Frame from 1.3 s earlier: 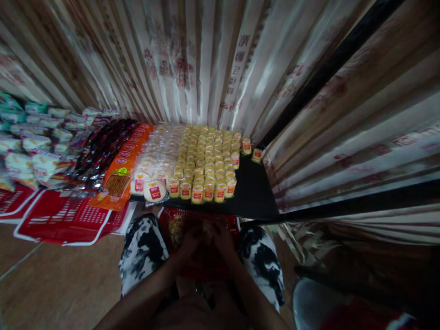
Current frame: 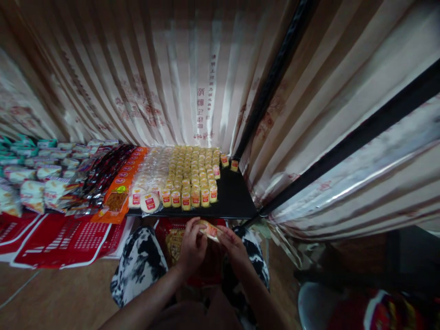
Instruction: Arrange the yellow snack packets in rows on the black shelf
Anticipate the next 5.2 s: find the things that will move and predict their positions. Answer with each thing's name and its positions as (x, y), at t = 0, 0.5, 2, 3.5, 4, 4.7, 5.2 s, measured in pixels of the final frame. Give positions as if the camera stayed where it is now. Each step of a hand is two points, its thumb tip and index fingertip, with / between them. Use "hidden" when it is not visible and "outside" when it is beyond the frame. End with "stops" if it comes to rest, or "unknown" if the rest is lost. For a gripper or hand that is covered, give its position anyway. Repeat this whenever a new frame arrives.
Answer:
yellow snack packet with red label: (211, 231) (224, 217) (218, 176) stops
yellow snack packet with red label: hidden hidden hidden hidden hidden (192, 234) (201, 234)
left hand: (202, 234)/(207, 229) (219, 219)/(227, 214) (222, 198)/(224, 185) unknown
right hand: (218, 232)/(216, 228) (227, 220)/(223, 216) (219, 179)/(220, 175) (188, 238)/(184, 238) unknown

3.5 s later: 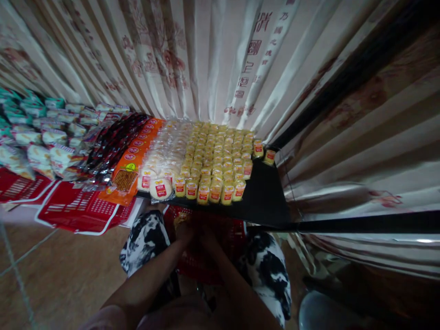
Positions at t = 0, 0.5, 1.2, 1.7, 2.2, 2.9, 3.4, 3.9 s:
yellow snack packet with red label: hidden hidden (204, 230) (216, 238) (245, 233) (255, 178) (247, 173) (247, 172)

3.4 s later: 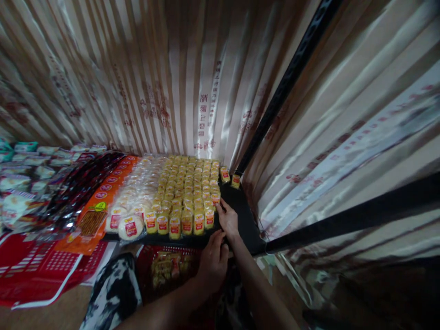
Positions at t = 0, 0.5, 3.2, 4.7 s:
left hand: (224, 245)/(227, 234) (221, 263)/(228, 254) unknown
right hand: (217, 203)/(218, 198) (216, 203)/(217, 198) (186, 279)/(187, 272) (224, 213)/(227, 207)

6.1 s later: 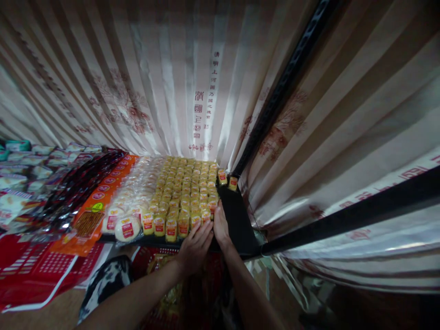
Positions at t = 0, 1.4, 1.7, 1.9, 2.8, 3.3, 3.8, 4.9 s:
left hand: (209, 248)/(214, 232) (217, 235)/(219, 219) (215, 235)/(217, 223) (201, 248)/(205, 234) (179, 223)/(161, 211) stops
right hand: (219, 207)/(219, 200) (219, 196)/(217, 188) stops

